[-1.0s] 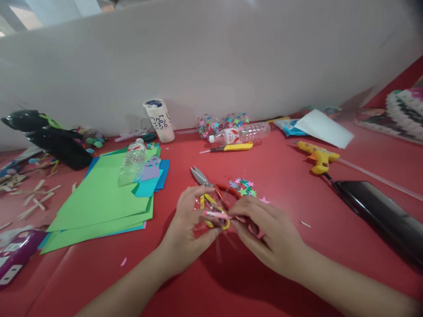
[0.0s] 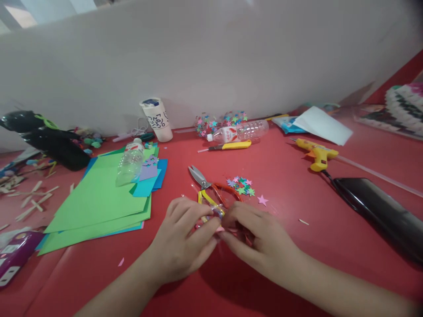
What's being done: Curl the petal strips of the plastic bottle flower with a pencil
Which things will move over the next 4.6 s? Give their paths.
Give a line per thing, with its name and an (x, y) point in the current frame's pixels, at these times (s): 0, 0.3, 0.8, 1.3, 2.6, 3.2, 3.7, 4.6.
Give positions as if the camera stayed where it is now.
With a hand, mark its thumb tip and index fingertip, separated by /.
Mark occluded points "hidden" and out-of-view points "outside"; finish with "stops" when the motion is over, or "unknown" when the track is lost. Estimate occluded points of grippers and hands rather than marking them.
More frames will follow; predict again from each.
pink pencil: (220, 229) (220, 228) (220, 227) (219, 229) (221, 222) (220, 223) (220, 218) (217, 230)
left hand: (210, 232)/(219, 225) (211, 229)/(213, 215) (208, 231)/(221, 230) (211, 231)/(218, 229) (211, 228)/(216, 223) (212, 227)/(208, 197) (215, 229)/(208, 191) (212, 232)/(220, 231)
right hand: (225, 230)/(227, 235) (228, 229)/(229, 234) (228, 228)/(229, 235) (224, 229)/(228, 235) (228, 225)/(223, 226) (239, 227)/(224, 226) (234, 223)/(225, 225) (227, 226)/(224, 230)

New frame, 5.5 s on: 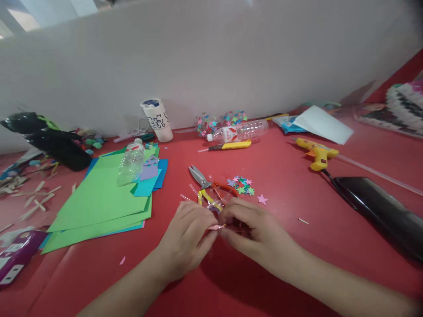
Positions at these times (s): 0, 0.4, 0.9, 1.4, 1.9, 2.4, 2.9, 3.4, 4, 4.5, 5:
pink pencil: (219, 226) (219, 222) (219, 215) (219, 216) (219, 213) (218, 213) stops
left hand: (213, 228)/(219, 228) (218, 224)/(218, 219) (220, 221)/(220, 218) (220, 222)/(220, 219) (220, 221)/(220, 216) (219, 219)/(221, 217) (217, 219)/(220, 217) (218, 217)/(219, 216) (219, 218)/(219, 215) (216, 216)/(218, 214) (216, 214)/(217, 215)
right hand: (230, 229)/(226, 233) (224, 224)/(226, 227) (224, 213)/(222, 221) (227, 215)/(221, 218) (224, 213)/(224, 220) (223, 213)/(224, 220) (222, 213)/(221, 220) (224, 211)/(220, 220) (224, 211)/(220, 219) (223, 212)/(220, 220) (223, 212)/(222, 223)

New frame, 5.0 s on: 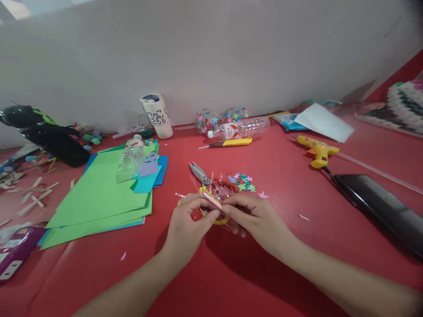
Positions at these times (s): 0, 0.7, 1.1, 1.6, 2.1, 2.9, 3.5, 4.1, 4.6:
pink pencil: (219, 206) (218, 210) (218, 218) stops
left hand: (217, 210)/(219, 211) (216, 213)/(217, 212) (214, 215)/(218, 215) (213, 215)/(216, 213) (215, 218)/(218, 216) (216, 216)/(219, 215) (217, 216)/(220, 216) (214, 220)/(220, 217) (215, 228)/(222, 222)
right hand: (224, 208)/(223, 219) (225, 211)/(221, 221) (225, 216)/(220, 225) (226, 219)/(222, 223) (226, 218)/(225, 224) (227, 214)/(226, 221) (228, 216)/(227, 224) (226, 219)/(227, 226) (227, 224)/(232, 233)

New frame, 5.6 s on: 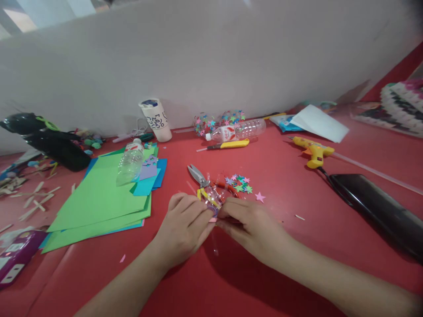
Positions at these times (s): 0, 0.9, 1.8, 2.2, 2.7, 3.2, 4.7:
pink pencil: (215, 220) hidden hidden (219, 215) (218, 215) (230, 195) (224, 203)
left hand: (211, 220)/(214, 218) (212, 230)/(218, 224) (211, 229)/(217, 225) (215, 218)/(214, 209) (210, 218)/(217, 213) (211, 218)/(212, 214) (200, 216)/(211, 220)
right hand: (222, 219)/(221, 227) (222, 223)/(226, 231) (222, 225)/(227, 230) (221, 217)/(223, 222) (230, 216)/(210, 207) (237, 200)/(225, 188) (233, 211)/(221, 207)

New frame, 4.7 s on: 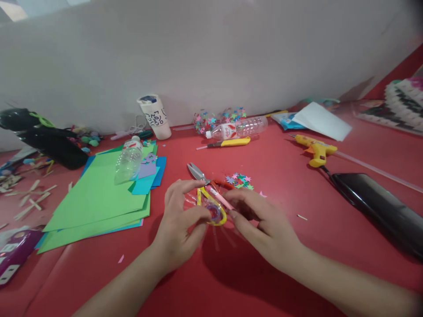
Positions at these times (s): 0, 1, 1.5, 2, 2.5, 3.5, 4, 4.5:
pink pencil: (225, 203) (237, 213) (239, 213) (229, 203) (221, 217) (214, 220) (214, 218) (216, 214)
left hand: (200, 216)/(212, 220) (212, 223)/(219, 227) (206, 225)/(219, 221) (216, 221)/(219, 221) (214, 223)/(218, 221) (219, 224)/(220, 222) (218, 224)/(220, 219) (219, 221)/(218, 209)
right hand: (234, 211)/(222, 207) (225, 218)/(225, 224) (228, 216)/(227, 225) (236, 210)/(227, 208) (236, 226)/(223, 220) (227, 222)/(220, 225) (225, 215)/(218, 223) (220, 212)/(220, 219)

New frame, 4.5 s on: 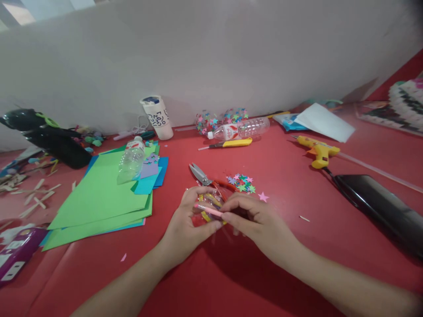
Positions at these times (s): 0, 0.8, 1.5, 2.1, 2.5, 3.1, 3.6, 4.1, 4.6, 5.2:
clear plastic bottle flower: (213, 207) (213, 206) (212, 206) (213, 205) (214, 204) (215, 204) (216, 203) (216, 203) (217, 202) (219, 201)
left hand: (221, 221)/(221, 209) (221, 217)/(221, 211) (222, 217)/(218, 198) (220, 216)/(222, 212) (219, 215)/(221, 214) (220, 214)/(220, 211) (220, 216)/(221, 212) (212, 219)/(217, 213) (209, 219)/(219, 220) (214, 219)/(219, 216)
right hand: (223, 212)/(222, 219) (224, 211)/(225, 217) (224, 213)/(219, 217) (225, 215)/(221, 218) (222, 211)/(221, 216) (224, 216)/(222, 220) (223, 212)/(223, 221) (224, 216)/(220, 226) (225, 217)/(224, 230) (226, 219)/(221, 225)

